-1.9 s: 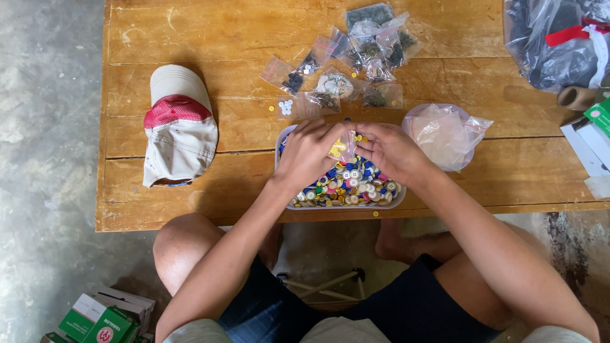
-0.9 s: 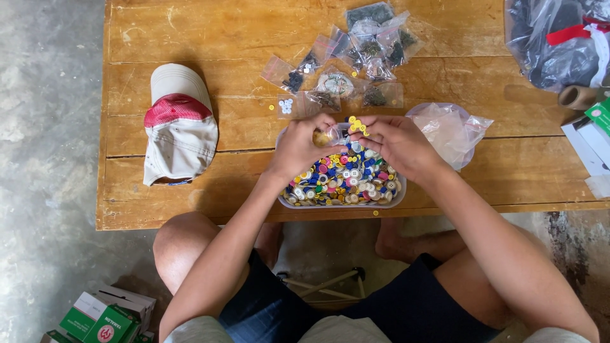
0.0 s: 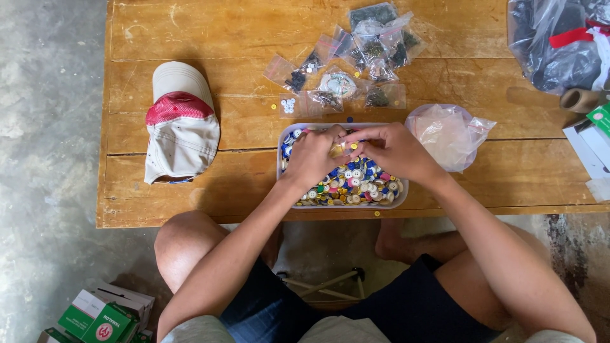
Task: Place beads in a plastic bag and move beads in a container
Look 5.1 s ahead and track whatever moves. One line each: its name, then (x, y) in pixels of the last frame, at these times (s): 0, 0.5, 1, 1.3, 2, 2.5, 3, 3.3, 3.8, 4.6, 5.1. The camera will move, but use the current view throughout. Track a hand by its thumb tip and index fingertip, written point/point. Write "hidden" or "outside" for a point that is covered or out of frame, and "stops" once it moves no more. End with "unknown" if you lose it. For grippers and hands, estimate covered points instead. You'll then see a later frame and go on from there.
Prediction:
small zip bag of yellow buttons: (338, 149) (340, 147) (327, 130) (336, 142) (335, 143) (323, 131) (328, 133) (338, 133) (336, 136) (303, 103) (308, 108)
bunch of yellow buttons: (353, 145) (358, 138) (364, 132) (356, 134) (356, 130) (348, 122) (352, 126) (351, 133) hidden hidden hidden
left hand: (346, 160)/(345, 143) (362, 155)/(354, 141) (348, 129)/(339, 118) (353, 146)/(355, 128) (351, 136)/(357, 135) (343, 124)/(349, 119) (350, 133)/(352, 124) (357, 144)/(354, 118) (362, 156)/(358, 116) (319, 101)/(311, 98) (307, 96)/(320, 98)
right hand: (367, 150)/(347, 140) (367, 139)/(343, 132) (369, 132)/(352, 122) (361, 136)/(351, 123) (361, 131)/(351, 121) (353, 135)/(352, 126) (356, 128)/(353, 123) (358, 131)/(357, 127) (347, 142)/(348, 140) (332, 164)/(332, 146) (342, 154)/(324, 153)

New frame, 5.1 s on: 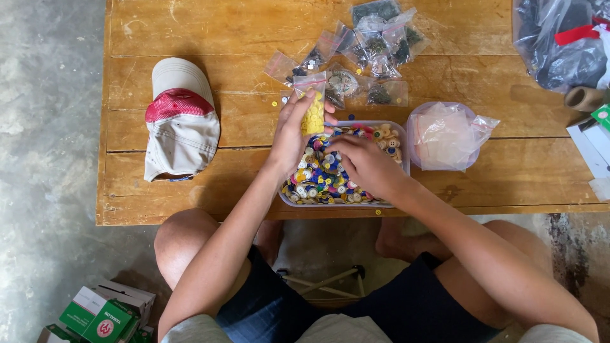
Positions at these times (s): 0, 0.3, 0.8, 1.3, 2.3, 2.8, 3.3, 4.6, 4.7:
small zip bag of yellow buttons: (312, 105) (314, 108) (316, 111) (319, 112) (321, 115) (323, 116) (323, 111) (327, 120) (329, 123)
few yellow buttons: hidden hidden hidden hidden hidden hidden (338, 158) (352, 125) (353, 128)
left hand: (310, 92)/(323, 95) (311, 94)/(326, 98) (316, 97)/(329, 97) (320, 98)/(331, 94) (323, 102)/(334, 94) (323, 104)/(334, 94) (333, 115)/(329, 103) (344, 126)/(338, 109) (347, 129)/(342, 112)
right hand: (345, 151)/(327, 151) (330, 177)/(327, 168) (337, 157)/(326, 151) (322, 173)/(318, 160) (351, 173)/(338, 163) (339, 179)/(326, 174) (342, 160)/(335, 154) (352, 130)/(350, 119) (353, 133)/(352, 122)

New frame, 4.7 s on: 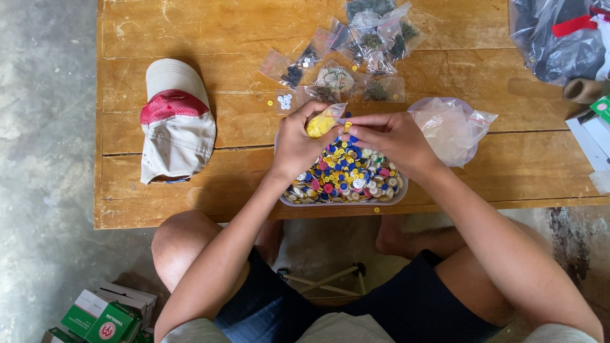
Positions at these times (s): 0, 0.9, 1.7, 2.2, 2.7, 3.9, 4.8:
small zip bag of yellow buttons: (323, 122) (326, 125) (332, 134) (337, 140) (330, 134) (321, 119) (335, 162)
left hand: (341, 128)/(336, 110) (352, 129)/(345, 111) (346, 119)/(353, 118) (343, 115)/(359, 123) (328, 101)/(351, 121) (342, 124)/(328, 102) (342, 178)/(340, 170)
right hand: (348, 131)/(347, 120) (356, 120)/(354, 113) (359, 121)/(346, 107) (356, 121)/(350, 116) (374, 108)/(363, 104) (357, 172)/(351, 167) (361, 174)/(352, 172)

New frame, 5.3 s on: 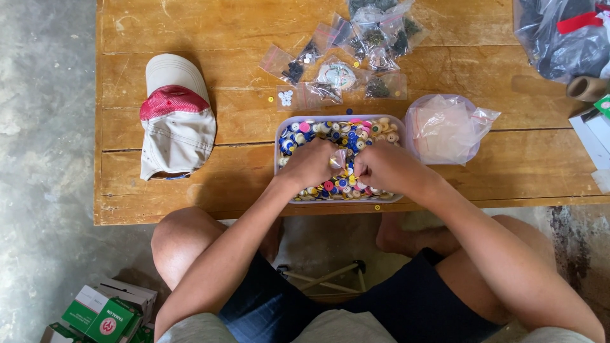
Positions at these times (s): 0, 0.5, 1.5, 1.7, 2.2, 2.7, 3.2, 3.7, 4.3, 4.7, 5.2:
small zip bag of yellow buttons: (336, 159) (331, 155) (328, 164) (327, 164) (327, 153) (318, 129) (315, 127) (317, 126) (334, 159) (338, 160) (325, 132)
small stack of yellow buttons: hidden hidden hidden hidden (347, 158) (348, 138) (348, 136) (350, 131) (359, 143) (359, 145) (352, 141)
left hand: (340, 173)/(338, 161) (333, 167)/(334, 157) (323, 174)/(325, 163) (322, 177)/(323, 165) (333, 168)/(335, 159) (340, 139)/(345, 131) (340, 137)/(340, 128) (345, 136)/(344, 125) (328, 168)/(339, 162) (331, 167)/(337, 161) (344, 142)/(347, 137)
right hand: (359, 181)/(357, 179) (354, 183)/(351, 175) (352, 185)/(352, 182) (352, 186)/(354, 181) (347, 163)/(348, 160) (352, 144)/(351, 137) (351, 140)/(348, 135) (351, 135)/(347, 130) (362, 145)/(359, 147) (362, 148)/(359, 148) (352, 145)/(351, 142)

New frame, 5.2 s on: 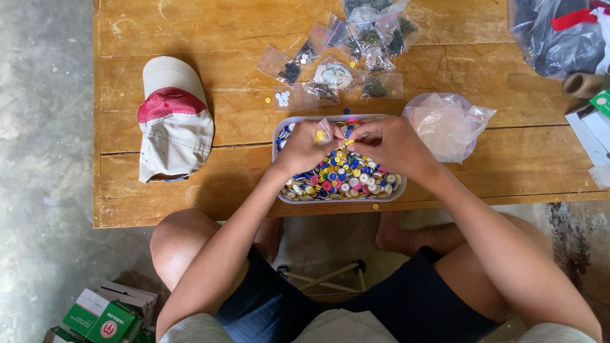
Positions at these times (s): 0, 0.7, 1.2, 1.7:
small zip bag of yellow buttons: (322, 133) (319, 129) (333, 139) (333, 139)
small stack of yellow buttons: (349, 142) (354, 132) (348, 127) (345, 133)
left hand: (341, 143)/(344, 137) (348, 136)/(349, 129) (352, 146)/(350, 132) (351, 148)/(355, 128)
right hand: (349, 146)/(348, 142) (354, 136)/(349, 128) (349, 133)/(344, 122) (351, 135)/(342, 123)

